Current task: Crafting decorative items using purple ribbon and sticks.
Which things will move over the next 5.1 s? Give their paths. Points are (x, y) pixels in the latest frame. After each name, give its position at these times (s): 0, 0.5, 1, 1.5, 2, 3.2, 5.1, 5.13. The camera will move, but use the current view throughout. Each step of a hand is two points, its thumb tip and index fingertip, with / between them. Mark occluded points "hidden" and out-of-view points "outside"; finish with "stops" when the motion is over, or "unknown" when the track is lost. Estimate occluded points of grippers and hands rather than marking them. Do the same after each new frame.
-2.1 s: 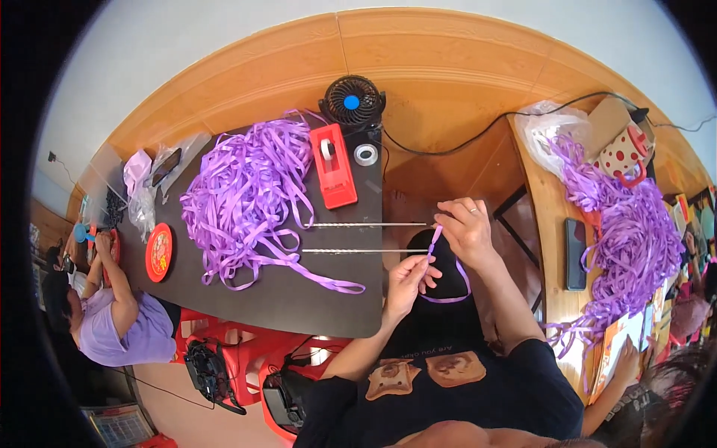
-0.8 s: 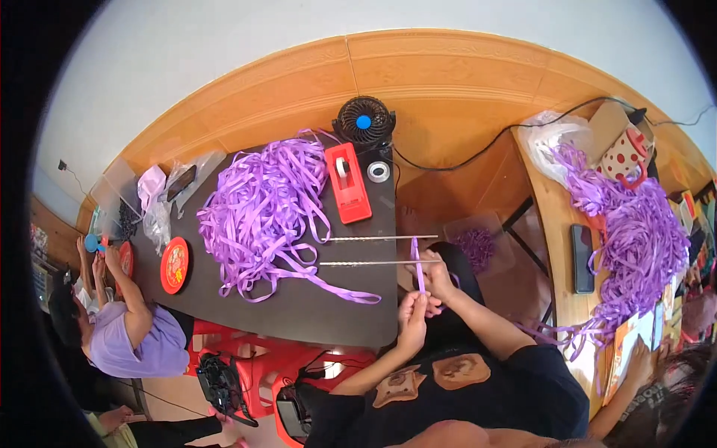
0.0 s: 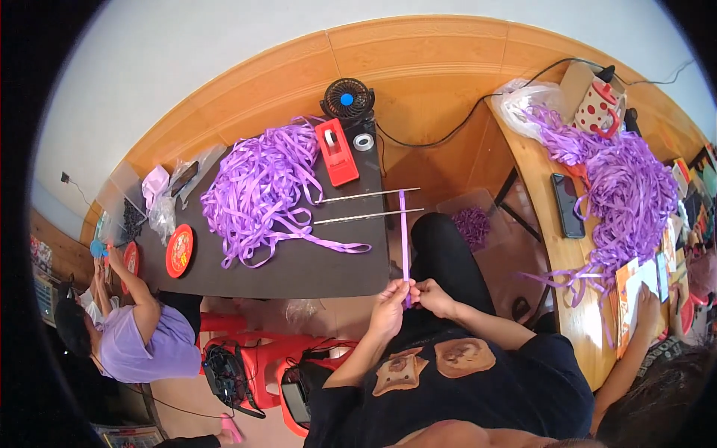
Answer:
purple ribbon loop: (404, 246) (406, 249) (408, 252) (409, 251) (408, 255) (415, 240) (413, 213) (415, 213)
left hand: (404, 285)/(411, 283) (409, 292)/(415, 291) (407, 299)/(408, 290) (415, 299)/(410, 299) (408, 324)/(405, 325) (418, 245)/(420, 246) (418, 231)/(418, 227) (420, 231)/(419, 226)
right hand: (409, 292)/(407, 300) (412, 323)/(413, 322) (415, 315)/(416, 314) (415, 318)/(416, 318) (412, 295)/(417, 298) (435, 314)/(436, 312) (421, 202)/(410, 199) (424, 202)/(414, 198)

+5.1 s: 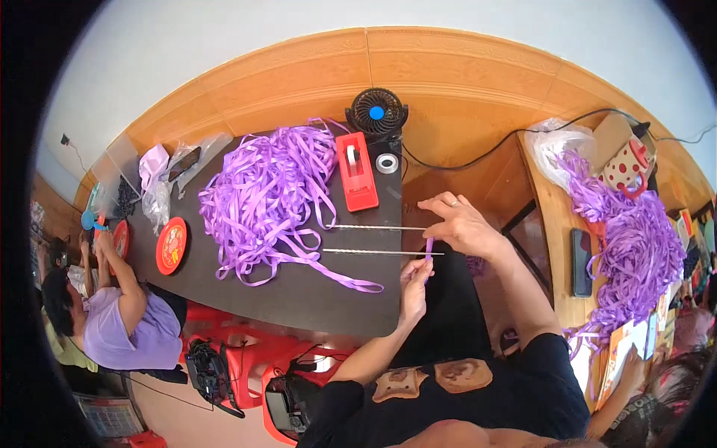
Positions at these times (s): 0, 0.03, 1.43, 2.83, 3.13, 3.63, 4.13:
purple ribbon loop: (429, 249) (431, 249) (454, 300) (448, 309) (448, 307) (447, 280) (441, 240)
left hand: (430, 266)/(430, 262) (432, 266)/(431, 260) (452, 300)/(449, 298) (441, 310)/(447, 312) (441, 311)/(446, 314) (438, 292)/(437, 289) (437, 263)/(442, 258)
right hand: (440, 242)/(429, 237) (444, 242)/(434, 236) (458, 298)/(457, 299) (467, 307)/(463, 293) (462, 299)/(461, 292) (462, 274)/(462, 261) (443, 222)/(443, 207)

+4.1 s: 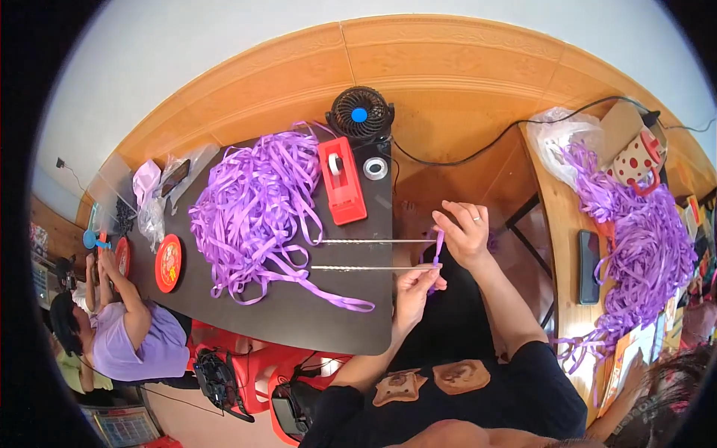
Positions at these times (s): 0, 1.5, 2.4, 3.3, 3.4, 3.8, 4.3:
purple ribbon loop: (438, 250) (414, 294) (413, 298) (415, 278) (416, 277) (417, 280) (416, 305)
left hand: (434, 273)/(440, 266) (419, 335)/(426, 329) (415, 320)/(412, 315) (416, 327)/(413, 326) (415, 328)/(412, 327) (414, 332)/(410, 330) (417, 315)/(424, 313)
right hand: (440, 230)/(439, 215) (413, 358)/(412, 360) (411, 369)/(426, 360) (423, 318)/(414, 308) (422, 320)/(413, 308) (424, 323)/(416, 315) (415, 300)/(411, 292)

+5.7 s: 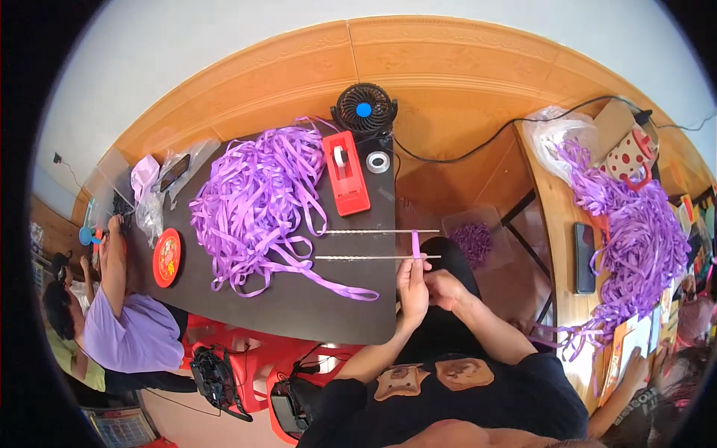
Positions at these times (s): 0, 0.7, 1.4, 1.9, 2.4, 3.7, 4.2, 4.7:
purple ribbon loop: (416, 245) (417, 262) (419, 238) (419, 241) (417, 241) (415, 240) (416, 241) (420, 242)
left hand: (417, 261)/(424, 257) (417, 311)/(427, 315) (427, 280)/(430, 271) (417, 241)/(406, 229) (417, 251)/(422, 245) (390, 248)/(416, 250) (393, 245)/(422, 249) (397, 246)/(429, 247)
right hand: (420, 275)/(417, 283) (427, 315)/(422, 297) (424, 218)/(422, 216) (416, 225)/(416, 229) (433, 246)/(426, 238) (416, 256)/(412, 263) (467, 246)/(464, 241) (355, 173)/(360, 179)

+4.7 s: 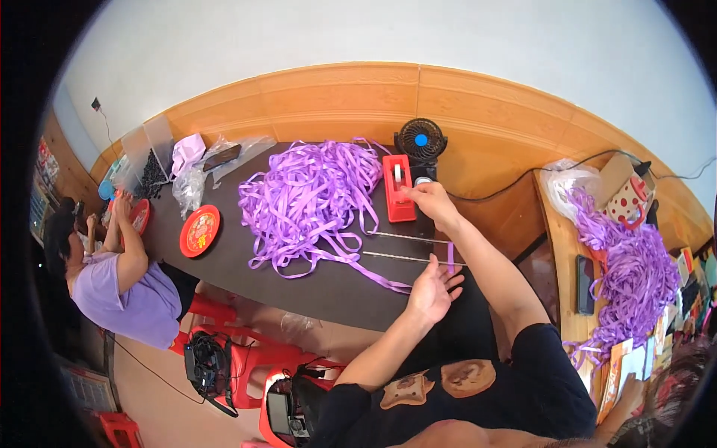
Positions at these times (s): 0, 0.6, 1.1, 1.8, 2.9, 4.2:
left hand: (432, 255)/(456, 264) (434, 255)/(457, 263) (428, 256)/(455, 261) (429, 256)/(447, 262) (434, 257)/(446, 257) (443, 268)/(449, 269)
right hand: (403, 192)/(406, 198) (403, 201)/(405, 209) (409, 216)/(411, 217) (453, 252)/(453, 256) (442, 257)/(455, 254) (435, 260)/(433, 259)

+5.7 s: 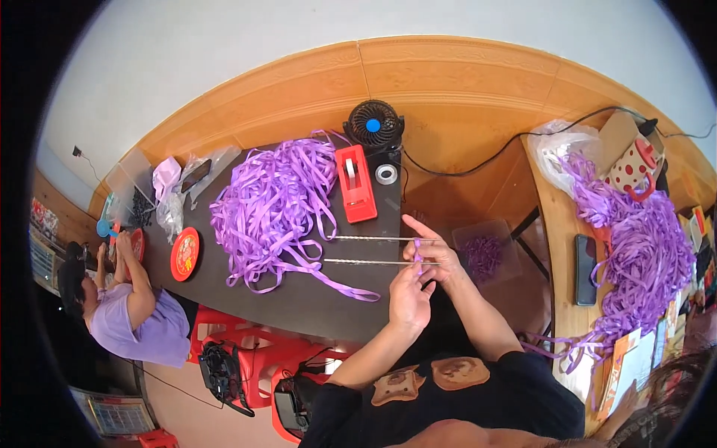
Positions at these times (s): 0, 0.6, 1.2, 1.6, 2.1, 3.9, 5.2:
purple ribbon loop: (334, 284) (334, 284) (375, 296) (349, 309) (460, 291) (445, 312) (431, 244)
left hand: (412, 267)/(420, 264) (448, 294)/(456, 287) (369, 301)/(365, 292) (429, 322)/(425, 323) (401, 316)/(404, 324) (444, 319)/(447, 314) (429, 264)/(430, 256)
right hand: (422, 250)/(407, 221) (423, 241)/(405, 224) (485, 240)/(489, 228) (430, 331)/(422, 309) (535, 259)/(528, 255) (458, 300)/(452, 293) (434, 229)/(424, 215)

